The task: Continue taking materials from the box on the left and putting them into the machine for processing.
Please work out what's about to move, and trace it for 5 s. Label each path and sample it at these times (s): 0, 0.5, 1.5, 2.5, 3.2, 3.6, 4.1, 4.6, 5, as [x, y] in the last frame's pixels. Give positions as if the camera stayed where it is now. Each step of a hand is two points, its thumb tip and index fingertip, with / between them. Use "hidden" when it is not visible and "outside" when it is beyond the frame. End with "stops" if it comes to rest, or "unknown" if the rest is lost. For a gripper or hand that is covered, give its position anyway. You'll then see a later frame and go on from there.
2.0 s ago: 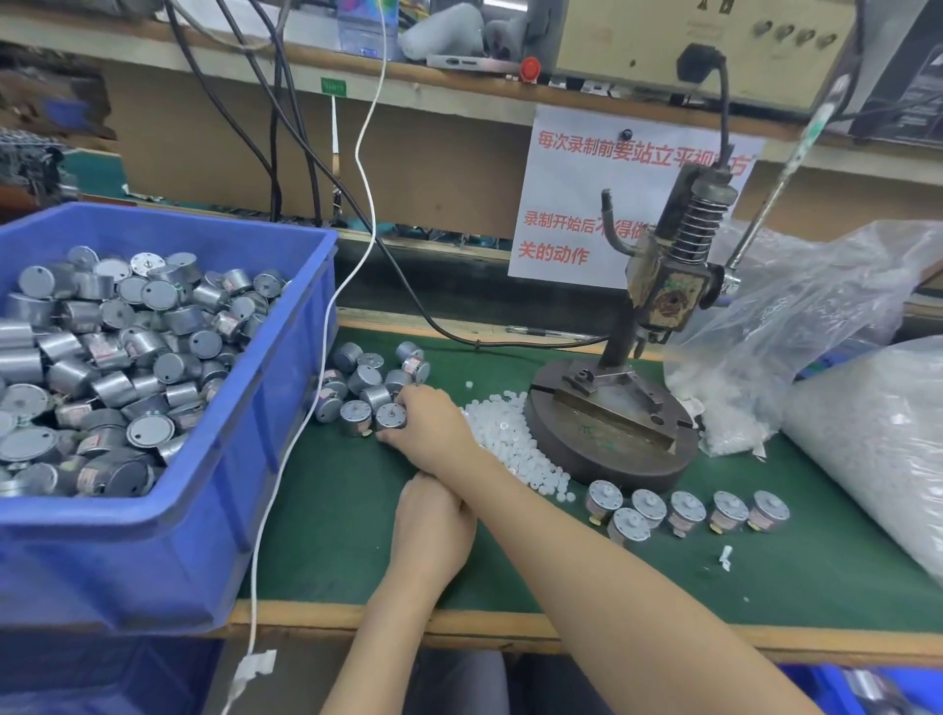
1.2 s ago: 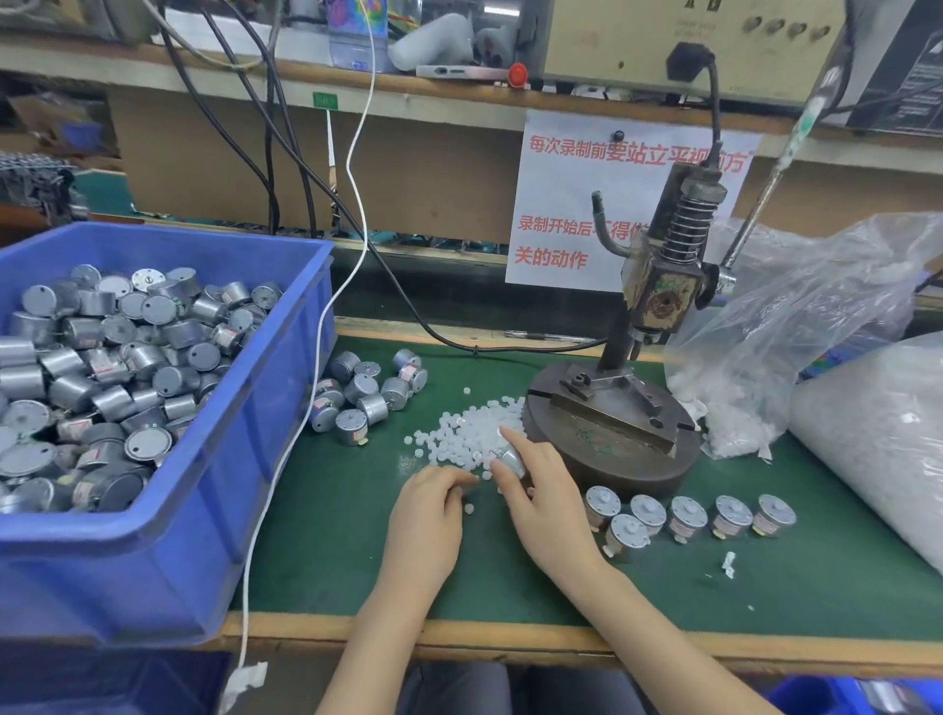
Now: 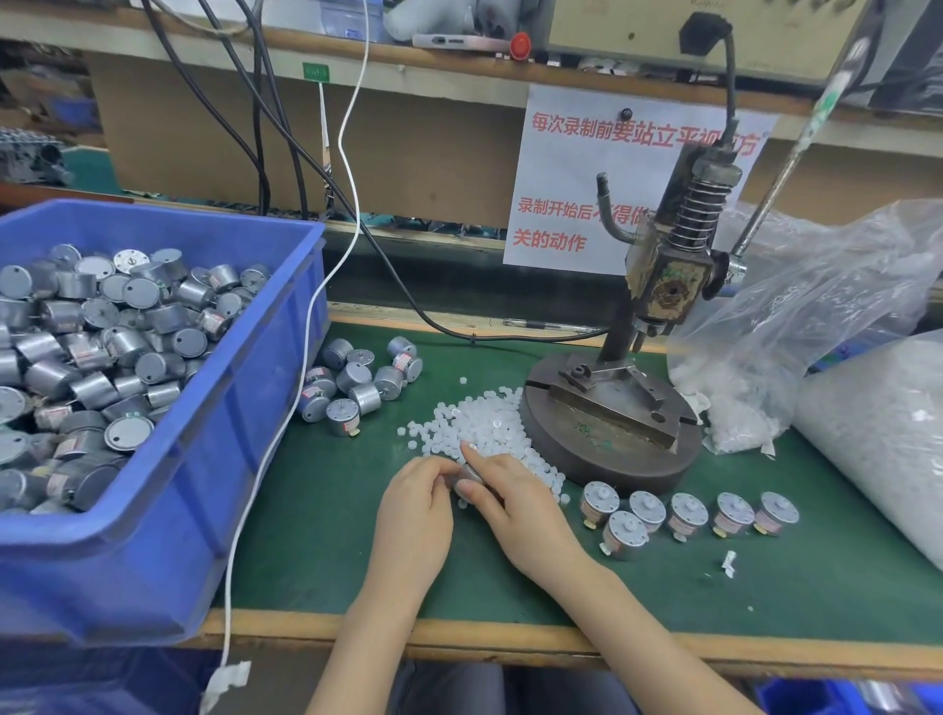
small silver motor: [467, 478] [455, 481] [491, 479] [599, 370] [625, 381] stops
metal press lever: [791, 159] [791, 159] [791, 159] [791, 159] [791, 159] [807, 142] [881, 204] [797, 155] [797, 155]
left hand: [431, 473]/[461, 471] [427, 472]/[459, 468] [514, 499]/[516, 445] [482, 481]/[489, 472] [468, 478]/[484, 484] [467, 478]/[482, 485] [468, 476]/[483, 486] [466, 481]/[484, 491] [472, 489]/[486, 495]
right hand: [460, 475]/[455, 430] [447, 484]/[447, 428] [489, 443]/[480, 465] [579, 374]/[604, 353] [639, 355]/[689, 322] [738, 210]/[774, 190] [774, 225]/[785, 235] [699, 342]/[722, 312] [611, 380]/[622, 364]

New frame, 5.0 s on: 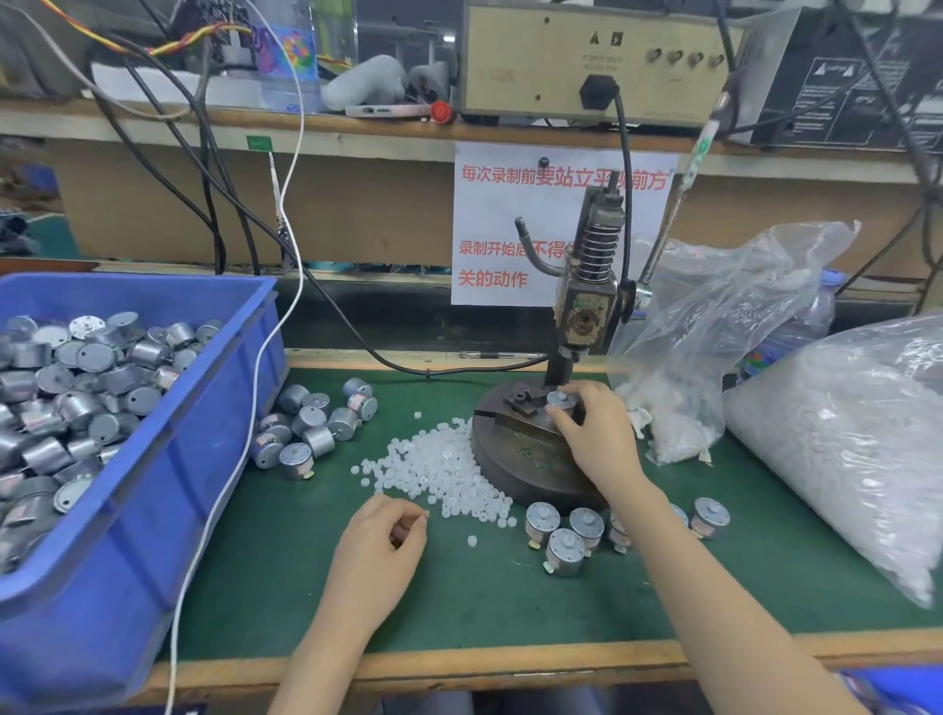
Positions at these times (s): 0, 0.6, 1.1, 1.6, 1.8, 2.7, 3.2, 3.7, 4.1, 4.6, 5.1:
small silver motor: [560, 402] [625, 526] [613, 549] stops
small silver motor: [320, 439] [320, 439] [320, 439] [320, 439] [320, 439] [347, 456] [464, 482] [450, 514] [442, 511] [438, 515] [435, 519]
left hand: [421, 521]/[433, 526] [472, 545]/[481, 520] [480, 555]/[476, 539] [440, 541]/[450, 510] [406, 528]/[407, 502] [426, 527]/[444, 514] [443, 537]/[436, 545] [440, 540]/[446, 524] [383, 542]/[420, 501] [374, 541]/[419, 503] [378, 541]/[415, 511]
right hand: [551, 404]/[562, 388] [599, 539]/[608, 515] [593, 562]/[604, 533] [363, 472]/[359, 449] [322, 458]/[312, 428] [334, 453]/[352, 433] [445, 474]/[448, 445] [442, 502]/[437, 472] [431, 507]/[428, 464] [413, 524]/[409, 467] [402, 536]/[404, 485]

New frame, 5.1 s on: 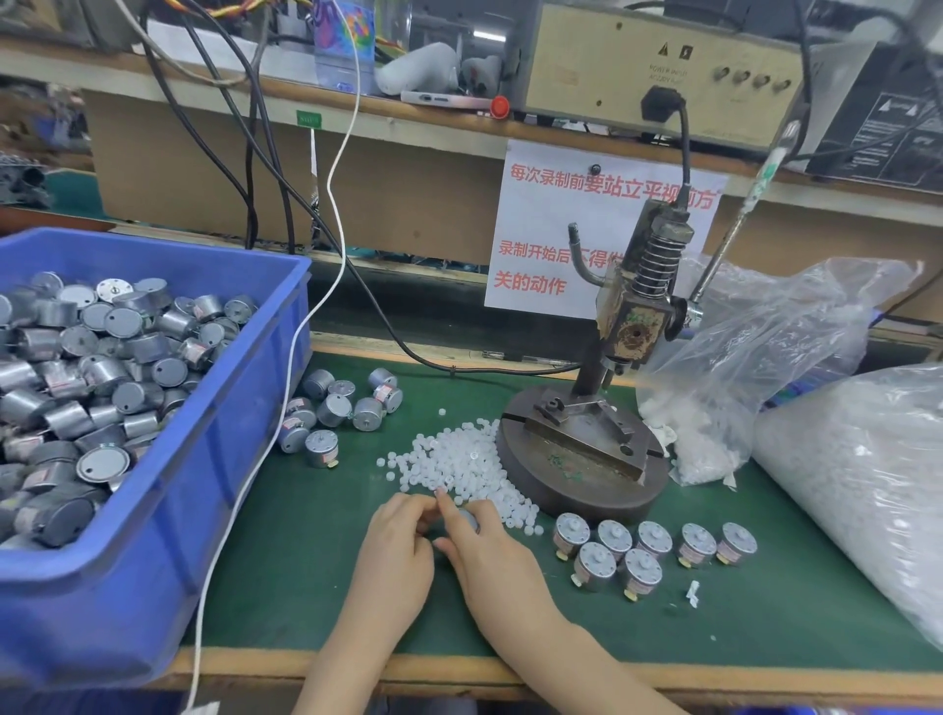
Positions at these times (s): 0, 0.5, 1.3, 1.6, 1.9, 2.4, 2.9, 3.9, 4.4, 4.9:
small silver motor: [464, 520] [468, 537] [469, 516] [566, 444] [603, 419] [594, 411] [597, 416] [597, 416] [603, 425] [700, 551]
left hand: [403, 538]/[441, 510] [494, 549]/[502, 500] [479, 533]/[467, 477] [477, 536]/[478, 505] [467, 535]/[477, 527] [463, 536]/[476, 538] [460, 532]/[475, 539] [453, 528]/[470, 535] [452, 526]/[469, 533] [445, 524]/[457, 527]
right hand: [429, 535]/[432, 483] [470, 497]/[465, 475] [461, 532]/[457, 476] [540, 448]/[558, 422] [581, 422]/[601, 402] [576, 414]/[601, 390] [692, 293]/[714, 264] [656, 382]/[665, 356] [588, 422]/[604, 411] [670, 547]/[679, 524]

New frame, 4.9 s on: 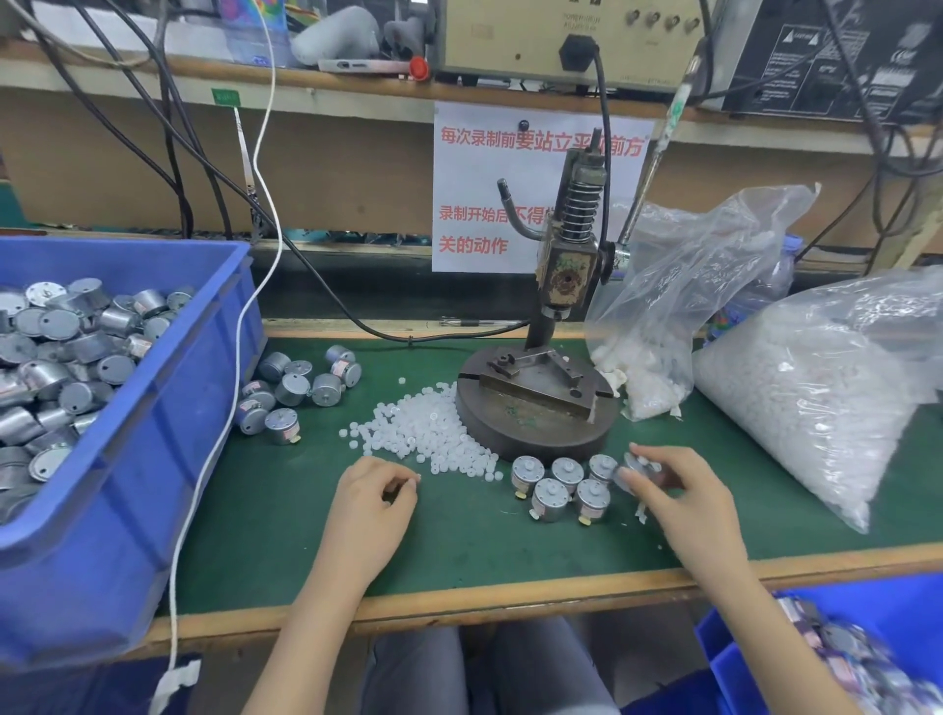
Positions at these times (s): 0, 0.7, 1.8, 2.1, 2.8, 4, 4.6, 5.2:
small silver motor: [639, 472] [633, 493] [626, 496] stops
small silver motor: [281, 426] [281, 426] [281, 426] [282, 425] [407, 419] [408, 484] [389, 486] [421, 496]
left hand: [408, 481]/[420, 482] [390, 488]/[415, 482] [399, 477]/[405, 479] [379, 476]/[389, 452] [393, 471]/[412, 470] [375, 466]/[394, 459] [376, 467]/[390, 467] [372, 473]/[395, 467]
right hand: [617, 474]/[623, 452] [620, 505]/[623, 478] [321, 420]/[314, 399] [273, 447]/[289, 410] [391, 406]/[401, 424] [401, 473]/[396, 433] [384, 495]/[381, 448] [398, 502]/[411, 461]

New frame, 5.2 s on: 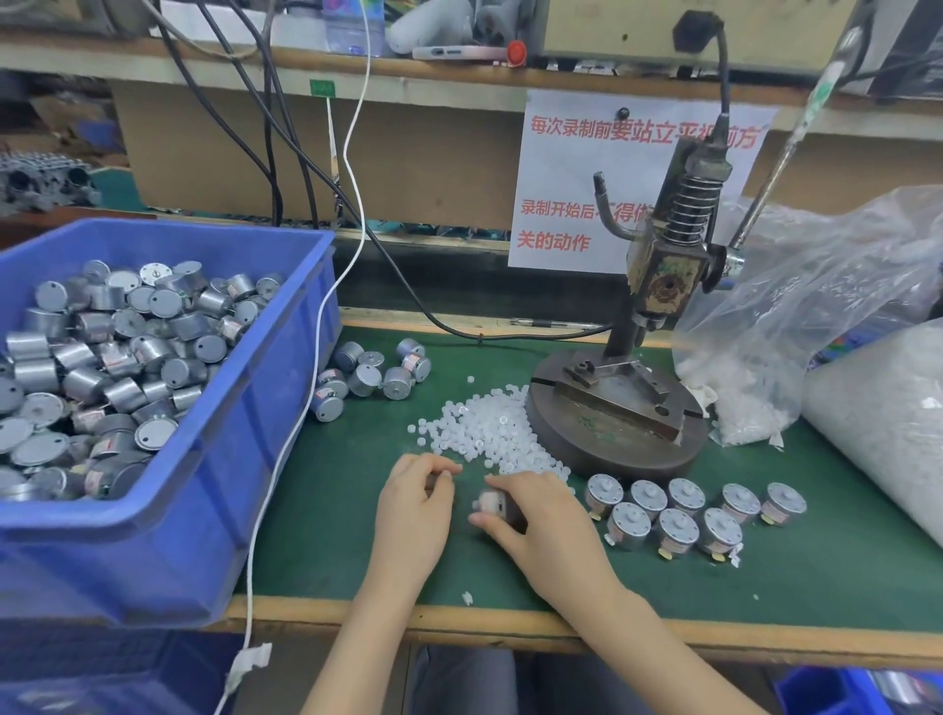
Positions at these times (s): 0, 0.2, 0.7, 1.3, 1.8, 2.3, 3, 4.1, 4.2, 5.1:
small silver motor: [492, 506] [518, 520] [619, 381] [629, 371] [626, 376] [626, 376] [626, 376] [708, 426] [744, 449] [739, 509]
metal press lever: [787, 149] [787, 149] [787, 149] [787, 149] [790, 154] [881, 171] [860, 199] [793, 144] stops
right hand: [466, 508]/[480, 465] [487, 526]/[496, 483] [598, 387]/[611, 356] [602, 369]/[635, 361] [734, 293]/[756, 237] [758, 220]/[758, 219] [746, 253]/[748, 230] [682, 424]/[693, 402] [719, 448]/[726, 430] [707, 515]/[708, 488]

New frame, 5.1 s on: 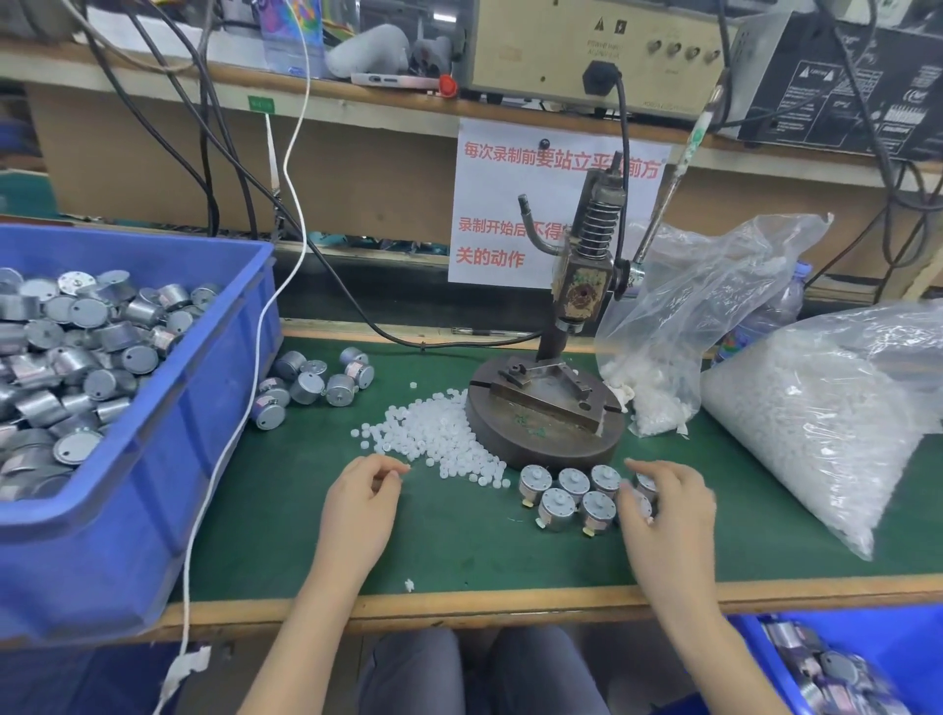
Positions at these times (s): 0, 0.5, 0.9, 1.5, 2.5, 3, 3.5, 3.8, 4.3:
small silver motor: [648, 486] [674, 508] stops
small silver motor: [340, 389] [340, 389] [340, 389] [338, 388] [417, 441] [406, 468] [410, 462] [399, 476] hidden
left hand: [388, 474]/[411, 472] [388, 473]/[408, 469] [366, 470]/[384, 460] [368, 477]/[384, 466] stops
right hand: [622, 494]/[622, 470] [396, 567]/[401, 557] [387, 485]/[387, 490] [341, 378]/[344, 352] [391, 440]/[399, 421] [387, 460]/[389, 422] [389, 457]/[390, 419] [394, 457]/[389, 423] [380, 468]/[389, 422]

